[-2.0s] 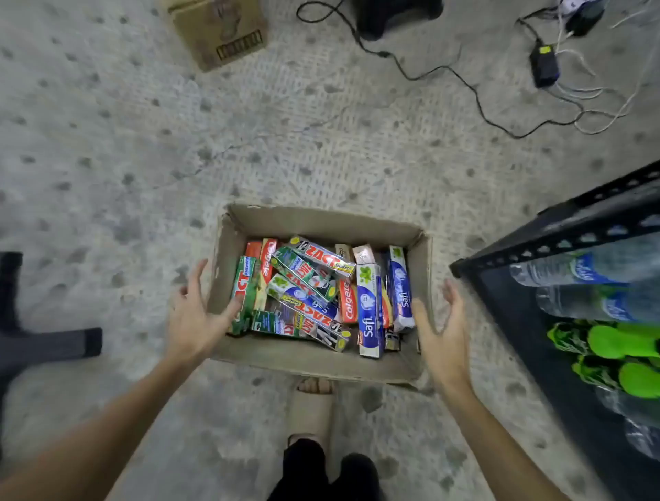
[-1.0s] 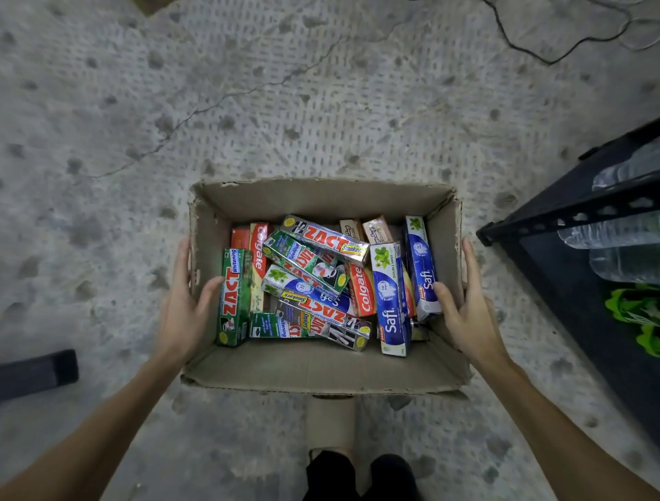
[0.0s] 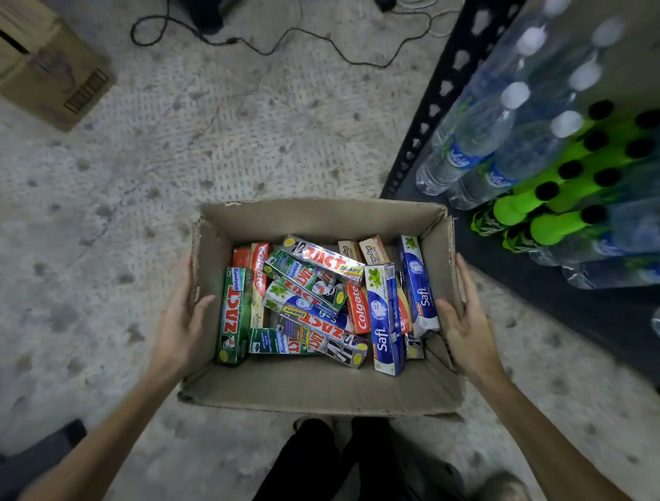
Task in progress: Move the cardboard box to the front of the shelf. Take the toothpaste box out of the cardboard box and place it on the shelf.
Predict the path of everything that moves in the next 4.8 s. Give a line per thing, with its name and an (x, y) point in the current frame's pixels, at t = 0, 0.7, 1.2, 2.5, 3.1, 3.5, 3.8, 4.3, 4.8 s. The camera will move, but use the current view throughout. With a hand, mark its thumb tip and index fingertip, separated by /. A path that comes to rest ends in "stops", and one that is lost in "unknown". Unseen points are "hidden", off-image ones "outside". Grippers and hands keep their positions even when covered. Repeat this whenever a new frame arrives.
open cardboard box: (324, 308) (575, 391) (614, 424) (565, 400) (583, 404) stops
black Zact Smokers toothpaste box: (322, 334) (322, 334) (322, 334) (322, 334) (322, 334) (322, 334) (479, 374) (524, 350) outside
black Zact Smokers toothpaste box: (324, 258) (324, 258) (324, 258) (324, 258) (324, 258) (324, 258) (525, 321) (608, 354) hidden
left hand: (211, 294)/(191, 254) (406, 304)/(414, 254) (469, 319)/(477, 278) (473, 311)/(473, 268) (474, 318)/(474, 280) (484, 379)/(491, 344) (470, 368)/(476, 347) (511, 350)/(518, 330) outside
right hand: (442, 298)/(460, 256) outside outside (613, 418)/outside (607, 407)/outside (536, 357)/(564, 337) (535, 348)/(553, 334) (612, 371)/(630, 354) outside

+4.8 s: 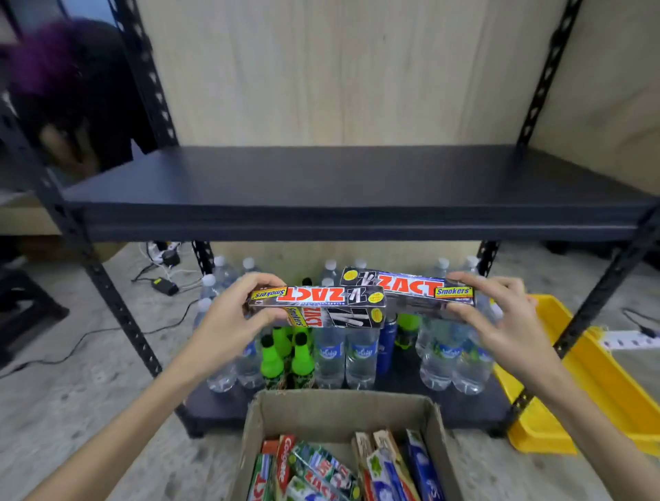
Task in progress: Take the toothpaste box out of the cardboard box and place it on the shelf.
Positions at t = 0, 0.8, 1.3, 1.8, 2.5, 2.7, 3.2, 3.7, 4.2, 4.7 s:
black Zact Smokers toothpaste box: (320, 305) (352, 150) (369, 136) stops
black Zact Smokers toothpaste box: (407, 288) (463, 153) (449, 137) stops
left hand: (284, 311)/(282, 285) (326, 153)/(322, 141) (351, 134)/(340, 117) (354, 137)/(347, 111) (387, 152)/(376, 126) (396, 175)/(378, 148) (328, 387)/(308, 362) (323, 472)/(312, 439) (317, 483)/(323, 443) (317, 490)/(317, 456)
right hand: (452, 307)/(451, 276) (503, 156)/(498, 141) (476, 142)/(478, 119) (467, 138)/(483, 103) (452, 159)/(480, 121) (444, 178)/(475, 138) (375, 395)/(394, 363) (373, 489)/(399, 453) (370, 464)/(381, 441) (375, 458)/(384, 444)

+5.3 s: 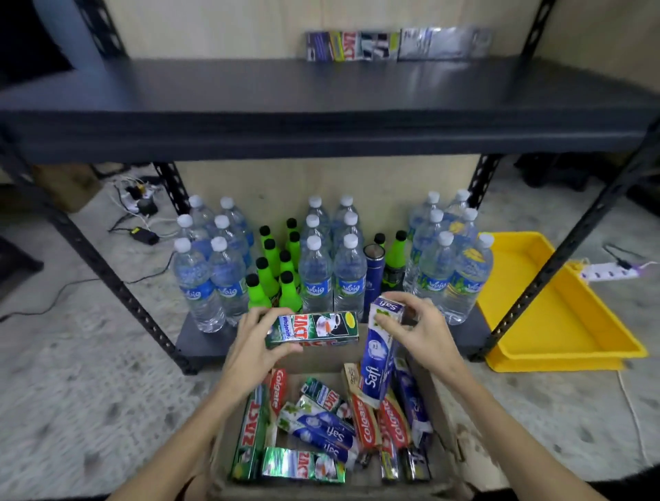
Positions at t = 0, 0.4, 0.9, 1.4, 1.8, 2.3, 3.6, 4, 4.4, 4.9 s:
green Zact toothpaste box: (312, 329) (296, 167) (271, 77) (286, 78) (300, 80) (344, 63) (347, 53) stops
blue Safi toothpaste box: (379, 351) (424, 189) (429, 82) (421, 84) (422, 78) (438, 61) (447, 49) stops
left hand: (305, 347)/(293, 313) (278, 186)/(262, 143) (254, 80)/(242, 49) (268, 82)/(265, 53) (286, 81)/(267, 45) (324, 62)/(311, 36) (345, 55)/outside (386, 114)/(372, 65) (324, 309)/(308, 284) (321, 396)/(312, 371)
right hand: (377, 317)/(382, 299) (454, 110)/(456, 93) outside/(485, 23) (476, 23)/(482, 68) (444, 72)/(483, 32) (454, 56)/(496, 23) (452, 50)/(480, 3) (416, 104)/(435, 61) (358, 305)/(378, 278) (366, 403)/(384, 387)

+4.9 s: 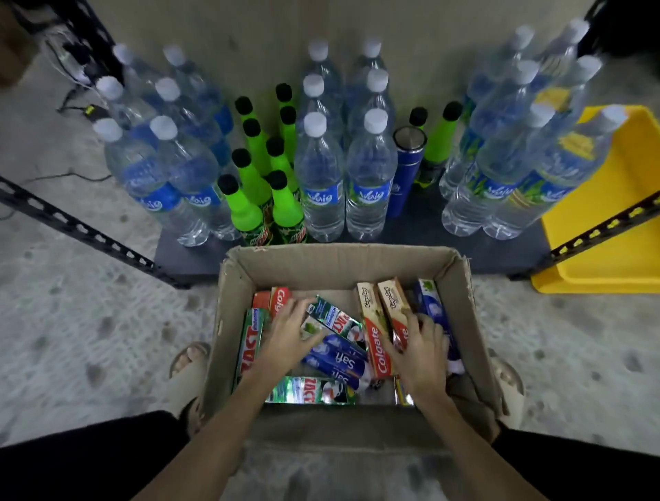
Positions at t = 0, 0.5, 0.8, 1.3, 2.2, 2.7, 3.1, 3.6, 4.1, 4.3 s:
blue Safi toothpaste box: (332, 351) (331, 355) (330, 362) (294, 261) hidden outside outside outside outside outside
red and cream Colgate toothpaste box: (399, 318) (402, 322) (393, 317) (420, 242) hidden outside outside outside outside outside
left hand: (329, 331)/(318, 301) (316, 370)/(321, 332) (316, 368)/(318, 341) (278, 285)/(266, 242) unknown
right hand: (382, 336)/(405, 319) (392, 340)/(418, 306) (389, 338)/(405, 307) (425, 278)/(431, 220) unknown

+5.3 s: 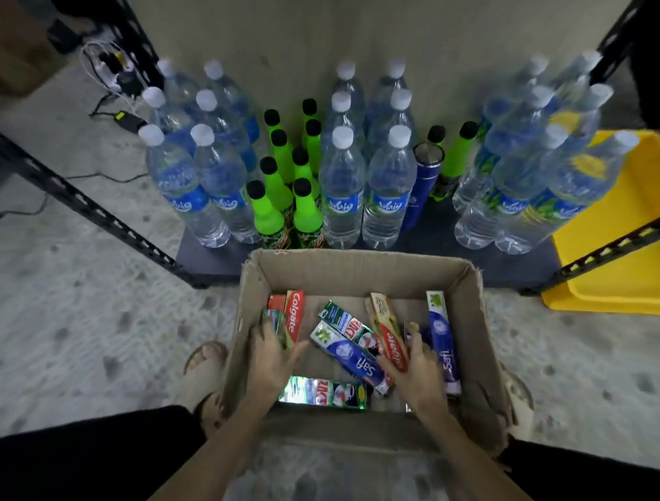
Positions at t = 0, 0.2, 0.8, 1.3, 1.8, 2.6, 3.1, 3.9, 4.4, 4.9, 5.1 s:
green Zact toothpaste box: (270, 329) (268, 338) (280, 342) (290, 324) (274, 191) outside outside outside outside stops
red and cream Colgate toothpaste box: (389, 334) (389, 334) (385, 335) (396, 306) (497, 194) outside outside outside outside stops
left hand: (305, 342)/(270, 321) (305, 344)/(268, 321) (295, 347)/(278, 328) (311, 326)/(302, 298) (313, 211)/(309, 141) unknown
right hand: (375, 355)/(409, 327) (373, 359)/(410, 325) (381, 359)/(411, 327) (404, 334)/(434, 296) (568, 245)/(641, 129) unknown

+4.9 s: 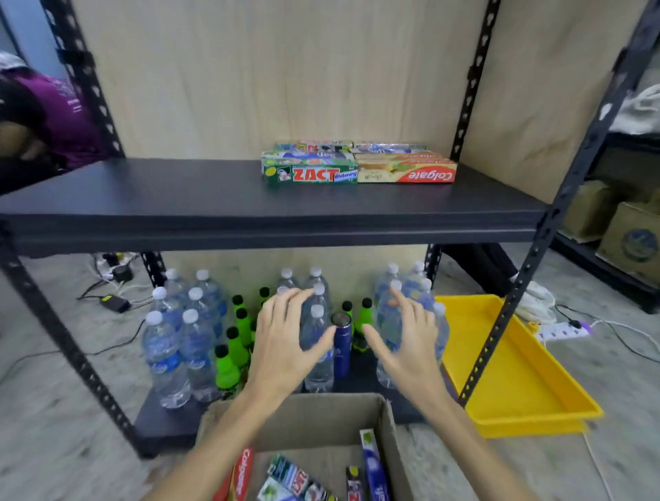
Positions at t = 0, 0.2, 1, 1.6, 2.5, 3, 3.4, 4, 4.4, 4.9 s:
green Zact toothpaste box: (299, 480) (299, 480) (299, 480) (306, 495) outside (269, 423) (248, 326) (270, 187) (303, 180) (320, 172)
blue Safi toothpaste box: (373, 467) (373, 467) (365, 462) (361, 457) (342, 466) (332, 409) (336, 323) (394, 139) (405, 140) (406, 142)
left hand: (330, 328)/(312, 292) (318, 391)/(299, 356) outside/(284, 472) outside/(301, 469) outside/(283, 492) (267, 438)/(261, 410) (242, 339)/(239, 305) (260, 188)/(257, 168) (296, 181)/(290, 159) (314, 177)/(300, 151)
right hand: (366, 323)/(392, 286) (351, 395)/(374, 358) (362, 498)/(384, 463) (361, 488)/(380, 459) (348, 499)/(359, 466) (347, 428)/(356, 395) (370, 329)/(375, 288) (412, 186)/(407, 162) (420, 172)/(415, 154) (422, 167)/(423, 144)

